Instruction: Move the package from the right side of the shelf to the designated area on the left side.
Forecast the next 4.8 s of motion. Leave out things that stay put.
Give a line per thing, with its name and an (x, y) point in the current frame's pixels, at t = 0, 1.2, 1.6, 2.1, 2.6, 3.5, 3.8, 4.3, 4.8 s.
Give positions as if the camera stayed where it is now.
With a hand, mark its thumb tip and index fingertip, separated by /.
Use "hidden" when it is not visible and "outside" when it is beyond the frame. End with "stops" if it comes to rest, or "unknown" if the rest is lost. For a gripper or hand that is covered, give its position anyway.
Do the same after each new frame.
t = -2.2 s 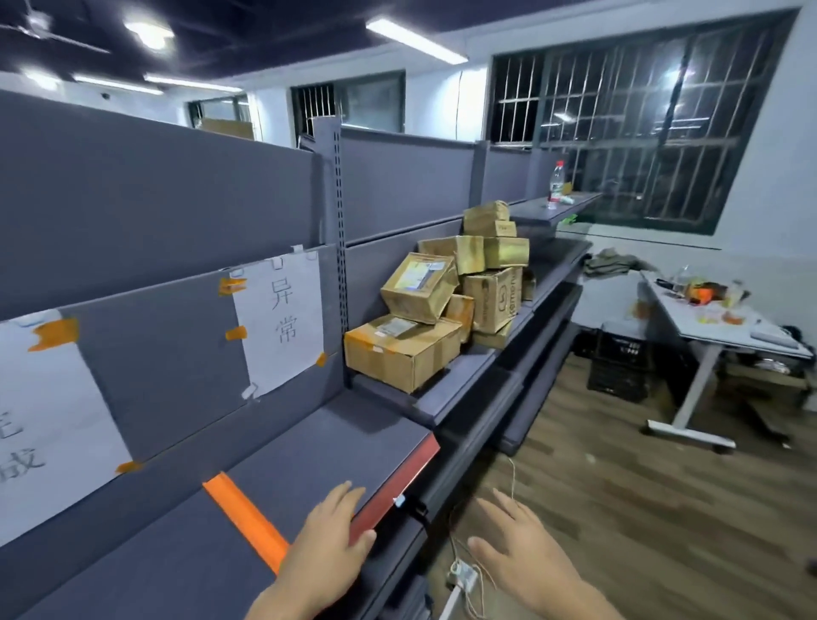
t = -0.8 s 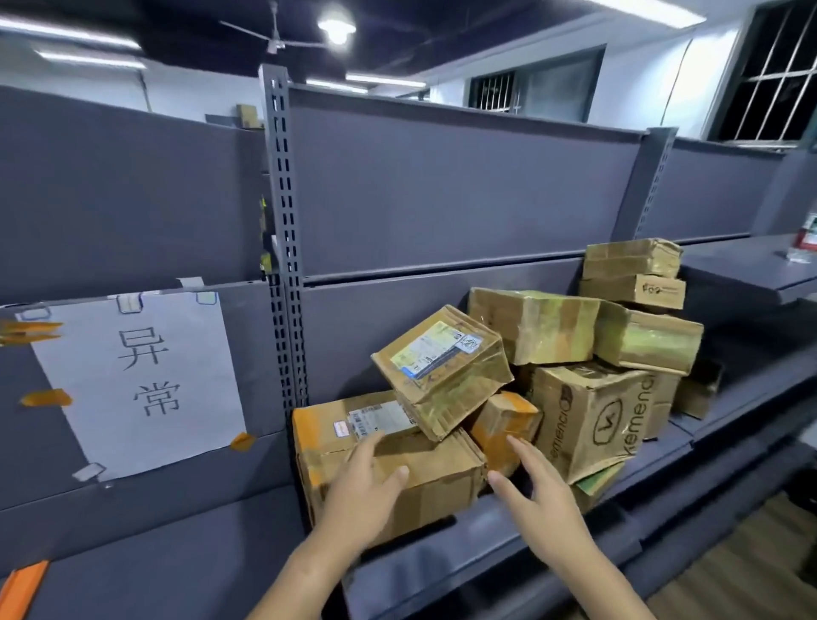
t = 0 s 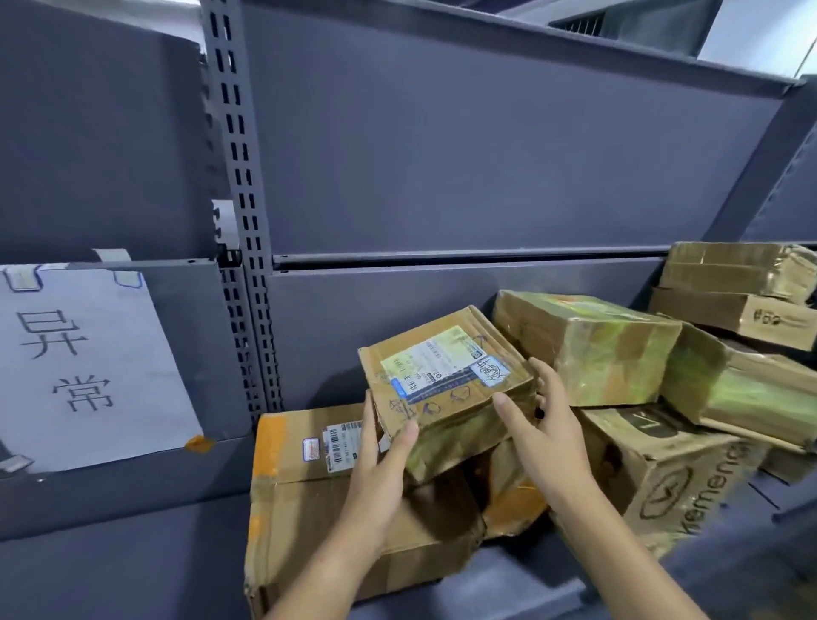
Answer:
small cardboard box with blue and yellow label: (447, 391) outside outside hidden hidden hidden hidden hidden hidden
left hand: (417, 415)/(375, 379) outside unknown
right hand: (498, 396)/(527, 358) outside/(239, 546) outside unknown

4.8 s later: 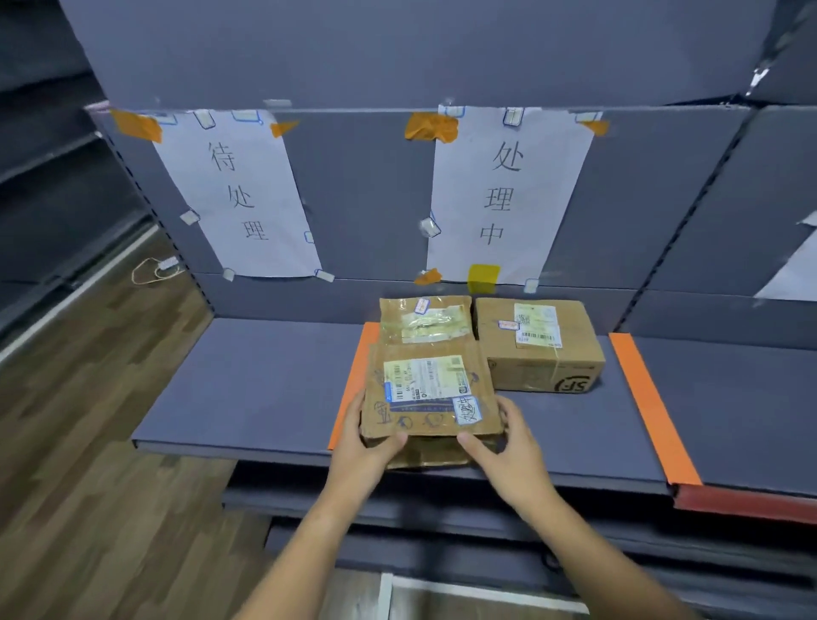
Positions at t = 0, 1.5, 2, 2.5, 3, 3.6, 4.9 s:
small cardboard box with blue and yellow label: (429, 407) (462, 416) stops
left hand: (406, 436)/(379, 386) outside outside outside outside outside outside
right hand: (458, 432)/(486, 397) outside outside outside outside outside outside

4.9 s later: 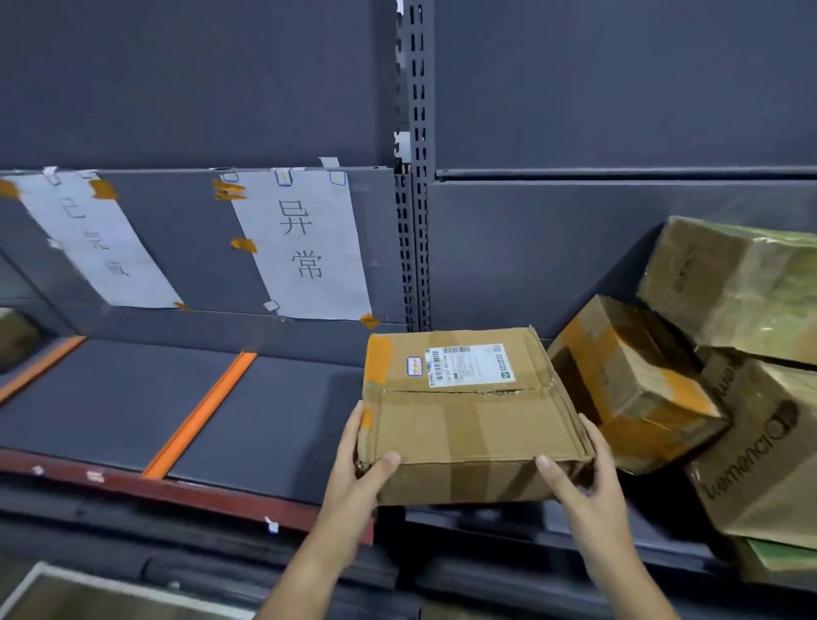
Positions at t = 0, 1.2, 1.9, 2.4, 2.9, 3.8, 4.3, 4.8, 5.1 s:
large flat cardboard box with white label: (470, 412) (40, 489) outside outside outside outside outside outside outside
left hand: (396, 456)/(368, 402) outside outside outside outside outside outside outside outside
right hand: (538, 458)/(574, 412) outside/(37, 454) outside outside outside outside outside outside outside

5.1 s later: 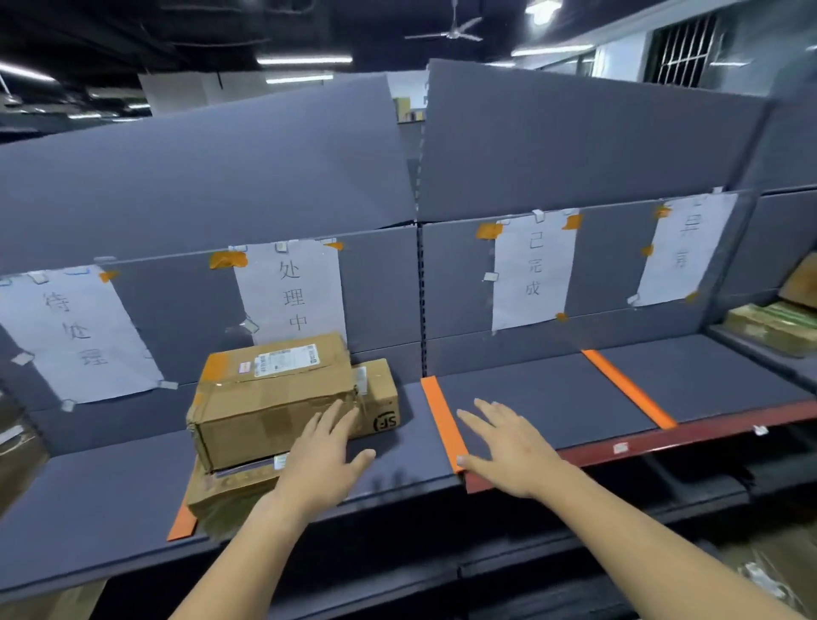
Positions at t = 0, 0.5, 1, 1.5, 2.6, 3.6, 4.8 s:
small cardboard box with green stripe: (794, 317) (794, 317) (794, 317) (794, 317) (794, 317) (794, 317) (809, 332)
left hand: (372, 444)/(357, 402) (591, 445)/(577, 403) (728, 404)/(717, 375) (814, 387)/(794, 362) outside/(793, 315) outside/(794, 325) (810, 333)/(790, 322)
right hand: (461, 452)/(462, 404) (690, 484)/(693, 438) outside outside outside outside outside

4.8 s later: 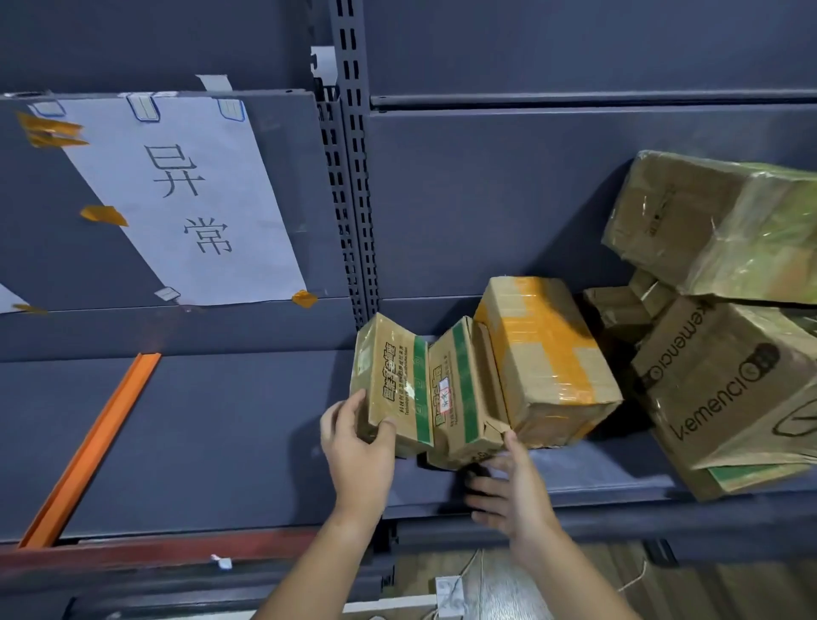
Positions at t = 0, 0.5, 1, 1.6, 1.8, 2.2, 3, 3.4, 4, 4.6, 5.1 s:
small cardboard box with green stripe: (391, 384) (406, 376) (431, 381) (424, 402) (425, 400) (425, 390) (424, 390) (408, 417) (322, 435) (194, 457) (182, 425)
small cardboard box with green stripe: (463, 394) (480, 396) (496, 411) (522, 439) (521, 438) (503, 441) (507, 448) (514, 457) (437, 465) (250, 459) (202, 418)
left hand: (386, 419)/(369, 391) (412, 424)/(394, 389) (421, 469)/(428, 422) (446, 470)/(431, 426) (438, 455)/(385, 405) (434, 445)/(385, 402) (428, 416)/(392, 387) (425, 454)/(386, 415) (295, 511)/(253, 454) (119, 528)/(81, 473) (151, 460)/(128, 427)
right hand: (502, 434)/(478, 462) (541, 429)/(545, 435) (539, 436)/(535, 421) (570, 474)/(567, 458) (562, 477)/(564, 447) (515, 472)/(544, 424) (535, 476)/(548, 432) (545, 506)/(548, 438) (445, 552)/(473, 446) (221, 520)/(296, 441) (214, 450)/(237, 402)

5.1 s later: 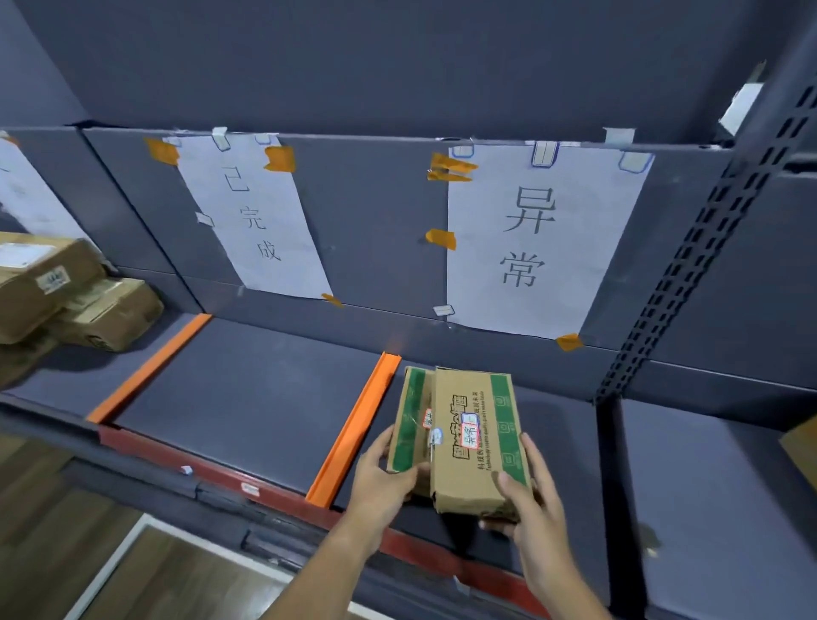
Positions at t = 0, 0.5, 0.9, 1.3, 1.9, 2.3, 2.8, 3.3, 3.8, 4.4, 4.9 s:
small cardboard box with green stripe: (415, 428) (403, 392) (417, 421) (431, 450) (418, 414) stops
small cardboard box with green stripe: (476, 440) (435, 391) (417, 390) stops
cardboard box with orange tape: (803, 450) (803, 450) (803, 450) (803, 450) (803, 450) (803, 450) (803, 450) (803, 450) (807, 457) (699, 466) (718, 472)
left hand: (433, 466)/(413, 427) (390, 397)/(395, 387) (382, 403)/(395, 396) (375, 410)/(382, 393) (395, 523)/(388, 471) outside/(573, 561) outside outside outside outside (777, 488)/(757, 429)
right hand: (498, 478)/(519, 437) (442, 417)/(470, 388) (422, 409)/(450, 380) (424, 410)/(450, 388) (481, 559)/(507, 509) outside outside outside outside outside outside

